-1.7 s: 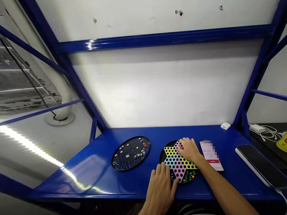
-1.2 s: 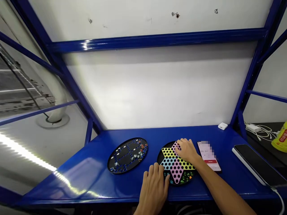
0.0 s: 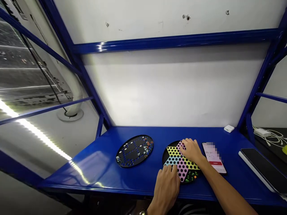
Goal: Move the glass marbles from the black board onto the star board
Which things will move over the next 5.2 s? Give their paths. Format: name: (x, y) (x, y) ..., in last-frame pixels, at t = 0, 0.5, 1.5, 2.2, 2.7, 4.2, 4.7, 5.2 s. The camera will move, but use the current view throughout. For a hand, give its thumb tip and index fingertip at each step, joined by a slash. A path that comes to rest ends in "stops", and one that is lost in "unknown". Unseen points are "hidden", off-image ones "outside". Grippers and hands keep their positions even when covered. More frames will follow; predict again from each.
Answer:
bunch of teal glass marbles: (177, 174) (177, 174) (133, 154) (130, 158) stops
bunch of green glass marbles: (191, 177) (191, 177) (191, 177) (191, 177) (191, 177) hidden (187, 173) (136, 152)
left hand: (175, 174)/(177, 175) (178, 174)/(177, 179) (143, 151)/(141, 149) (173, 170)/(170, 173) (158, 162)/(160, 157) (197, 177)/(192, 178) (182, 160)/(178, 167) (141, 148)/(140, 151)

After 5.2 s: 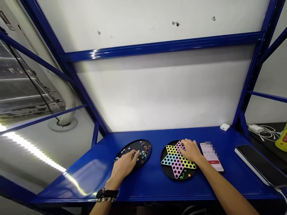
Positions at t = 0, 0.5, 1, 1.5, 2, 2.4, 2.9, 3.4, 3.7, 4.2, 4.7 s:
bunch of green glass marbles: (134, 157) (129, 167) stops
orange marble: (189, 175) (189, 175) (189, 175) (189, 175) (189, 175) (188, 174) (154, 167) (135, 163) (127, 161) stops
left hand: (139, 152)/(137, 156) (191, 180)/(189, 175) (190, 178)/(184, 177) (186, 172)/(181, 178) (144, 151)/(142, 155) (184, 173)/(190, 174) (165, 155)/(166, 155) (134, 156)/(136, 154) (163, 159)/(164, 157) (167, 162)/(169, 161) (168, 163)/(171, 163)
right hand: (181, 146)/(182, 147) (181, 147)/(182, 146) (181, 147)/(182, 146) (181, 147)/(182, 147) (181, 147)/(182, 147) (181, 147)/(182, 146) (182, 143)/(183, 146) (192, 138)/(189, 143) (192, 150)/(192, 154) (191, 156)/(195, 155) (190, 151)/(194, 153)

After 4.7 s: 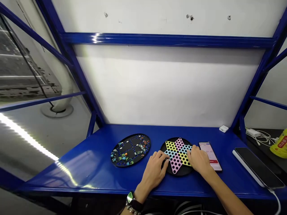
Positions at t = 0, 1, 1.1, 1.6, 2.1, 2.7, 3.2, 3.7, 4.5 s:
star-shaped checkers board on round black base: (178, 154) (178, 154) (178, 154) (174, 156) stops
bunch of yellow glass marbles: hidden hidden hidden hidden hidden (203, 148) (198, 151) (197, 150) (139, 147)
left hand: (168, 159)/(170, 160) (168, 160)/(170, 160) (169, 160)/(170, 160) (169, 160)/(170, 162) (169, 161)/(170, 162) (185, 159)/(187, 156) (188, 158)/(188, 159) (184, 152)/(182, 154) (129, 142)/(131, 140)
right hand: (189, 150)/(192, 152) (192, 151)/(192, 155) (192, 151)/(192, 156) (187, 153)/(187, 160) (187, 153)/(188, 163) (198, 141)/(201, 147) (194, 141)/(197, 149) (192, 140)/(195, 148) (136, 150)/(137, 147)

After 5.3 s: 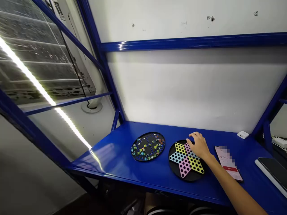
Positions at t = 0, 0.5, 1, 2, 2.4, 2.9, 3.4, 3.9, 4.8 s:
right hand: (188, 139)/(189, 138) (196, 143)/(196, 144) (197, 143)/(197, 145) stops

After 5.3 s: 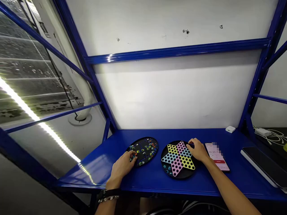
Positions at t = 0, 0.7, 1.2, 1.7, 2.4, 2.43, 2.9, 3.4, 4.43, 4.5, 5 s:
left hand: (136, 157)/(136, 154) (130, 147)/(131, 146) (132, 145)/(130, 145) (139, 142)/(138, 145) (165, 161)/(166, 163) (162, 158)/(164, 159) (146, 152)/(144, 148) (136, 148)/(138, 148) (145, 148)/(145, 150) (145, 148)/(145, 151) (151, 145)/(150, 144)

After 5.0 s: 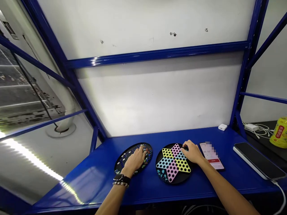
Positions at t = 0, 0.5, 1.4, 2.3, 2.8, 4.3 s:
left hand: (145, 152)/(144, 151) (147, 153)/(146, 151) (162, 153)/(163, 154) (184, 178)/(185, 176) (189, 181)/(188, 174) (132, 147)/(132, 148)

